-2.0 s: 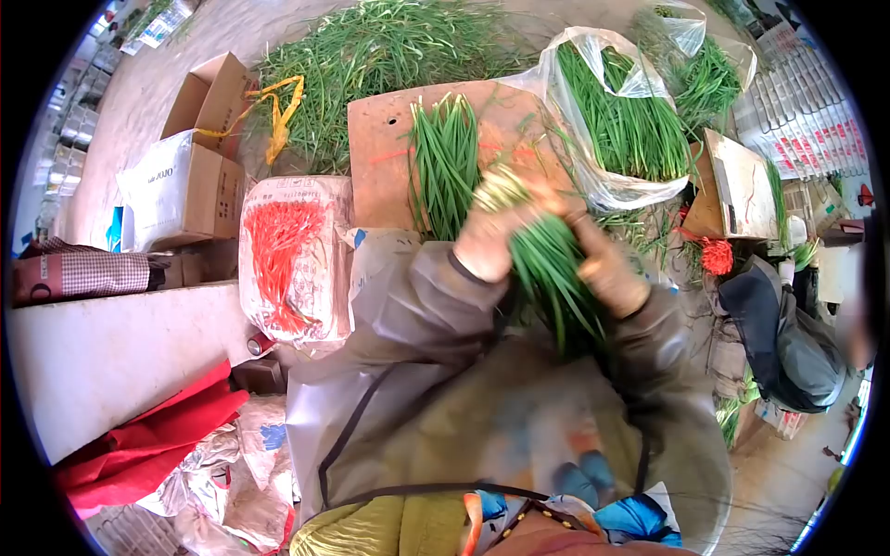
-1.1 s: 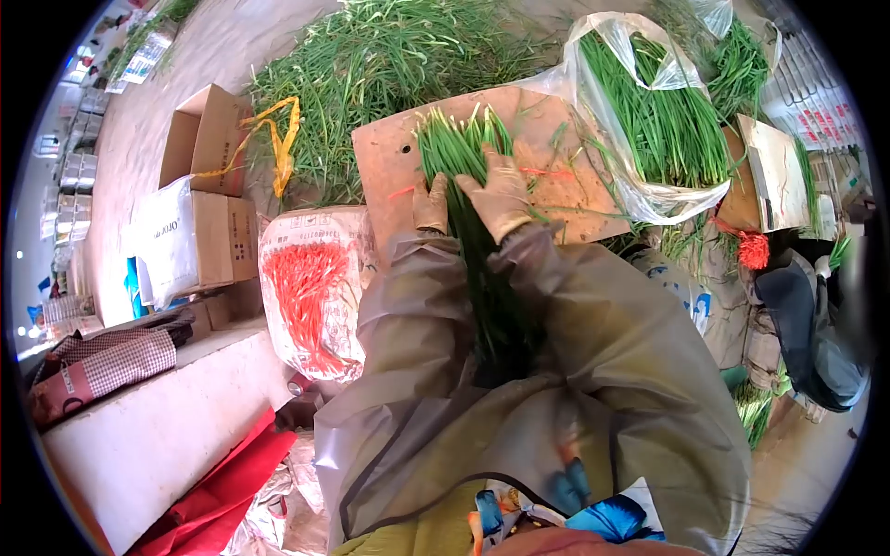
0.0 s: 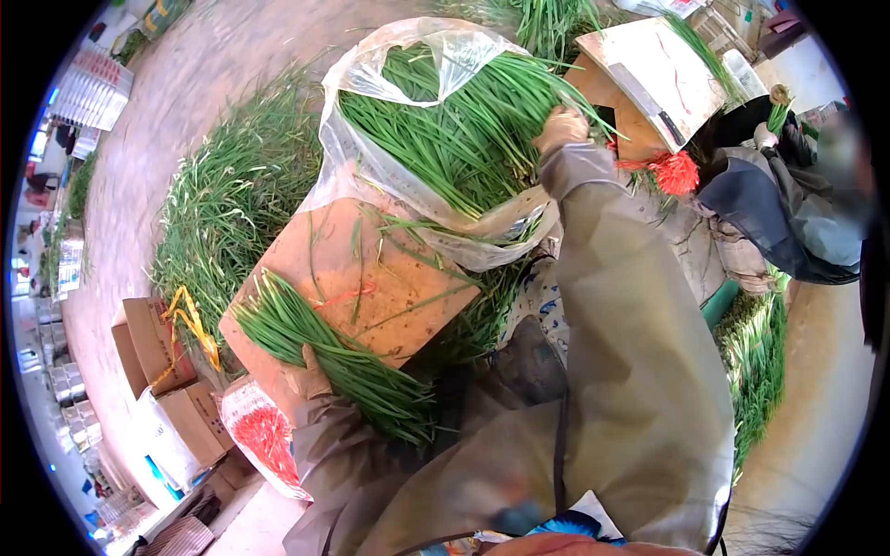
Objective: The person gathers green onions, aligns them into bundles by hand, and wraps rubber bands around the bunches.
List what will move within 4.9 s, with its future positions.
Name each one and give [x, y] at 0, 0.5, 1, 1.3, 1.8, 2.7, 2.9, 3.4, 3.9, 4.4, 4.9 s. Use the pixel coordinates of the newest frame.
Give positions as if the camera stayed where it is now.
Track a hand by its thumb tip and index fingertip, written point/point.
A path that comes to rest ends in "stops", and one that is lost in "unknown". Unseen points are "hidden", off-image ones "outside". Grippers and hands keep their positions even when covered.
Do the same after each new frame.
handful of green onions: [517, 95] [508, 97] [460, 118] [504, 115] [529, 152] [559, 490] [530, 464] [472, 387] [472, 409] [415, 518] [368, 551]
left hand: [308, 344]/[268, 338] [307, 347]/[267, 351] [279, 374]/[238, 383] [482, 284]/[479, 260] [558, 239]/[562, 223] [527, 538]/[569, 474] [521, 521]/[554, 469] [434, 360]/[459, 338] [453, 394]/[470, 376] outside/[449, 538] outside/[408, 549]
right hand: [544, 140]/[566, 114] [529, 141]/[546, 124] [529, 127]/[524, 117] [531, 170]/[539, 158] [534, 216]/[537, 218] [632, 483]/[604, 453] [562, 435]/[520, 386] [503, 432]/[488, 365] [492, 481]/[479, 434] [418, 379]/[395, 375] [485, 414]/[488, 398]

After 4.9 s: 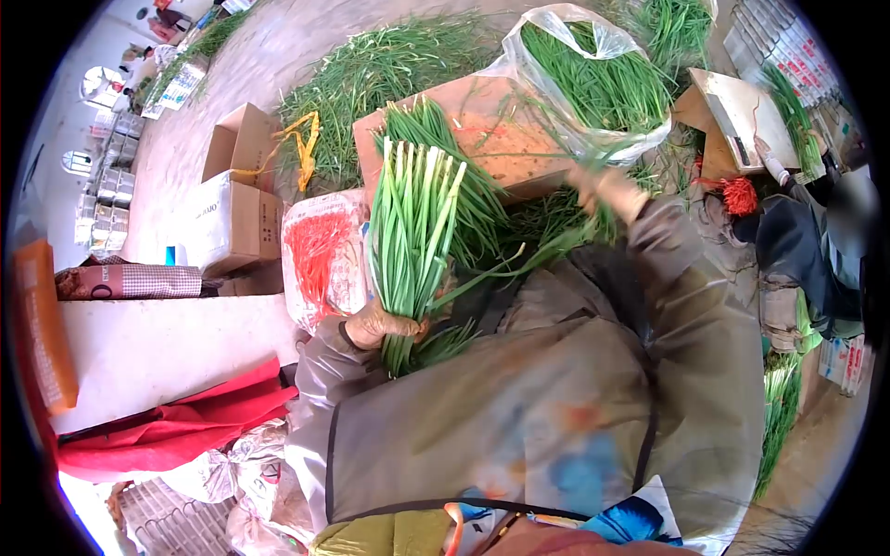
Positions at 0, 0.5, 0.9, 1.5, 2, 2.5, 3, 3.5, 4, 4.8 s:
handful of green onions: [412, 250] [465, 260] [454, 240] [441, 241] [444, 256] [452, 260] [457, 244] [437, 254] [440, 250] [401, 218]
left hand: [421, 334]/[440, 290] [448, 350]/[468, 316] [418, 311]/[410, 265] [384, 279]/[386, 236] [394, 285]/[401, 243] [434, 279]/[410, 238] [426, 283]/[409, 243] [395, 296]/[389, 255] [403, 298]/[391, 257] [426, 297]/[434, 242]
right hand: [573, 176]/[574, 183] [525, 133]/[523, 122] [567, 127]/[564, 126] [529, 151]/[527, 130] [516, 187]/[532, 172] [528, 186]/[529, 179] [500, 199]/[502, 188] [573, 161]/[579, 152] [540, 158]/[544, 148] [498, 222]/[483, 201]

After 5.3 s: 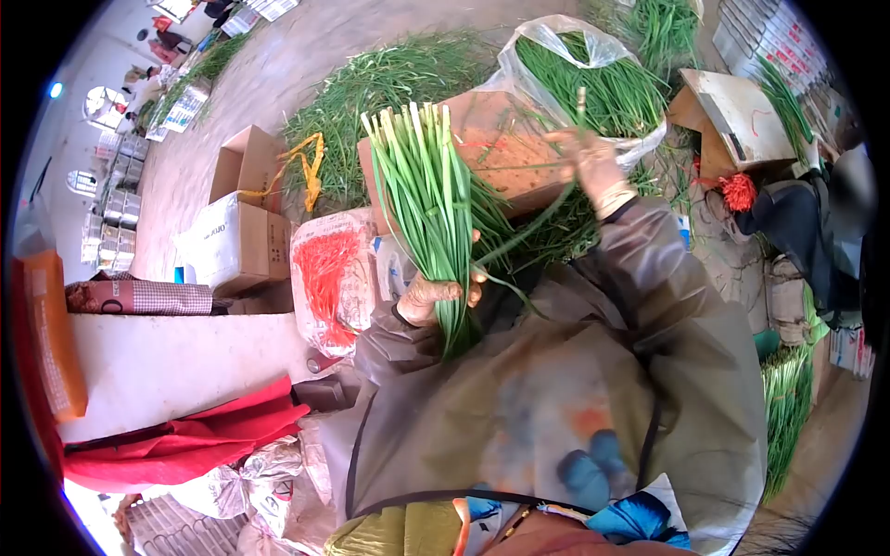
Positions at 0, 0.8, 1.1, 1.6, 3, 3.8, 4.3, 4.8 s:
large green onion bundle: [484, 208] [484, 208] [484, 208] [484, 208] [484, 208] [433, 168] [447, 180] [446, 187]
handful of green onions: [434, 215] [566, 164] [543, 241] [510, 228] [451, 184] hidden hidden hidden
left hand: [459, 294]/[474, 238] [460, 184]/[466, 155] [490, 190]/[511, 167] [411, 160]/[414, 160] [382, 155]/[391, 154] [425, 151]/[395, 156] [428, 156]/[396, 150] [441, 138]/[407, 114]
right hand: [561, 137]/[551, 138] [568, 203]/[559, 189] [562, 250]/[543, 252] [591, 214]/[589, 201] [447, 198]/[450, 177] [426, 146]/[441, 140] [468, 133]/[470, 125] [622, 124]/[646, 120]

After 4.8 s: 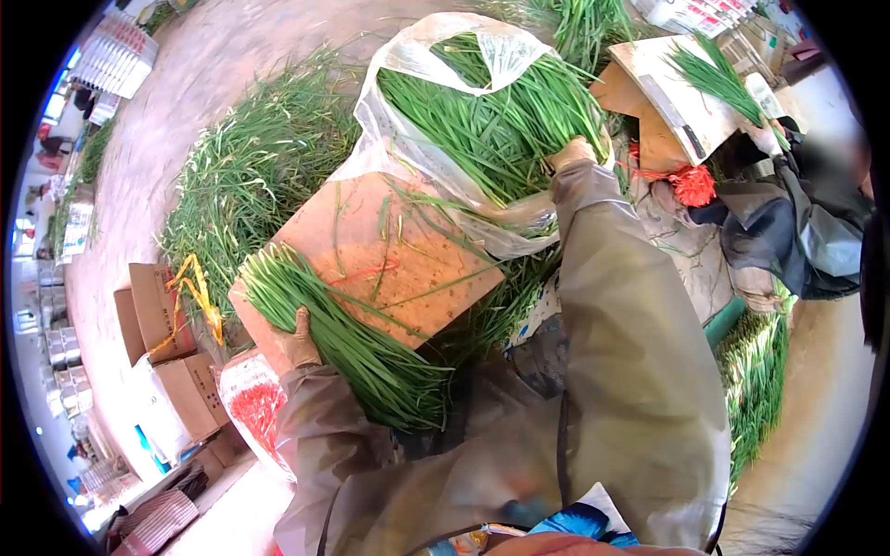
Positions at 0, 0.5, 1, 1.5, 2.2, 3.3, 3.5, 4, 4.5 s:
handful of green onions: [556, 111] [509, 141] [522, 143] [662, 192] [358, 551] [406, 529] [422, 532] [378, 538] [419, 519]
left hand: [312, 313]/[256, 295] [307, 319]/[255, 309] [280, 375]/[252, 366] [452, 461]/[412, 447] outside/[389, 520] outside/[442, 516] outside/[458, 516] outside/[398, 506] [414, 545]/[420, 490]
right hand: [549, 158]/[581, 142] [526, 190]/[534, 196] [574, 200]/[570, 207] [670, 347]/[656, 340] [597, 467]/[568, 448] [447, 472]/[429, 455] [421, 503]/[413, 481] [480, 359]/[486, 327] [411, 489]/[396, 471]

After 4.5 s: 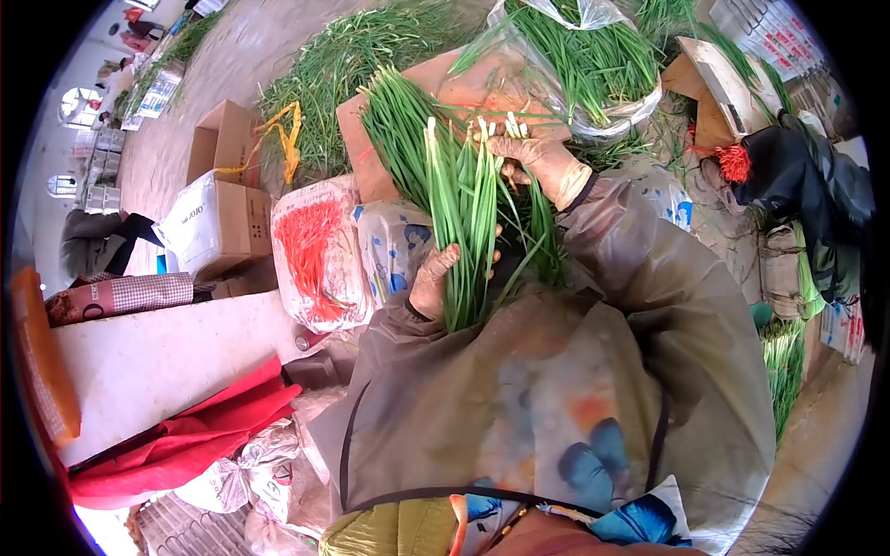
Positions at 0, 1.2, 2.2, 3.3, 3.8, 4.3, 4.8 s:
handful of green onions: [470, 222] [472, 220] [510, 202] [566, 222] [660, 95] [521, 221] [486, 219]
left hand: [454, 249]/[474, 216] [468, 262]/[475, 228] [477, 231]/[469, 201] [497, 206]/[488, 180] [428, 183]/[397, 143] [534, 167]/[552, 151] [484, 161]/[501, 146]
right hand: [490, 143]/[479, 139] [506, 162]/[497, 153] [501, 116]/[486, 118] [538, 139]/[529, 133] [653, 18]/[638, 5] [489, 129]/[492, 100] [461, 108]/[449, 99]

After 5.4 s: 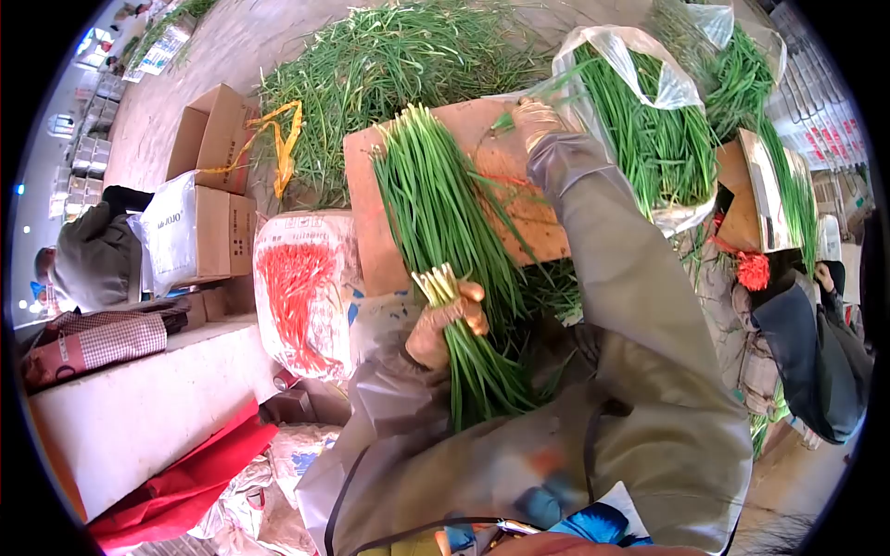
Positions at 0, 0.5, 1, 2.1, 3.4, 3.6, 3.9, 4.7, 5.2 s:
large green onion bundle: [438, 206] [438, 206] [438, 206] [434, 224] [429, 216] [430, 212] [425, 213] [432, 210] [447, 226]
handful of green onions: [470, 347] [477, 346] [446, 404] hidden hidden hidden hidden hidden hidden
single green onion stalk: [535, 97] [561, 134] [475, 387] hidden hidden hidden hidden hidden hidden
red rubber band: [508, 181] [508, 181] [508, 181] [508, 181] [508, 181] [513, 177] [371, 202] [397, 154] [469, 160]
left hand: [462, 305]/[478, 296] [469, 299]/[484, 278] [425, 353]/[424, 335] [428, 209]/[408, 191] [387, 211]/[378, 205] [382, 205]/[374, 201] [336, 213]/[332, 214] [395, 163]/[393, 150] [452, 159]/[451, 153]
right hand: [518, 110]/[513, 99] [566, 141]/[563, 130] [520, 336]/[521, 311] [425, 182]/[443, 159] [409, 198]/[448, 151] [408, 198]/[450, 153] [408, 198]/[451, 152] [409, 202]/[451, 153] [440, 197]/[454, 171]

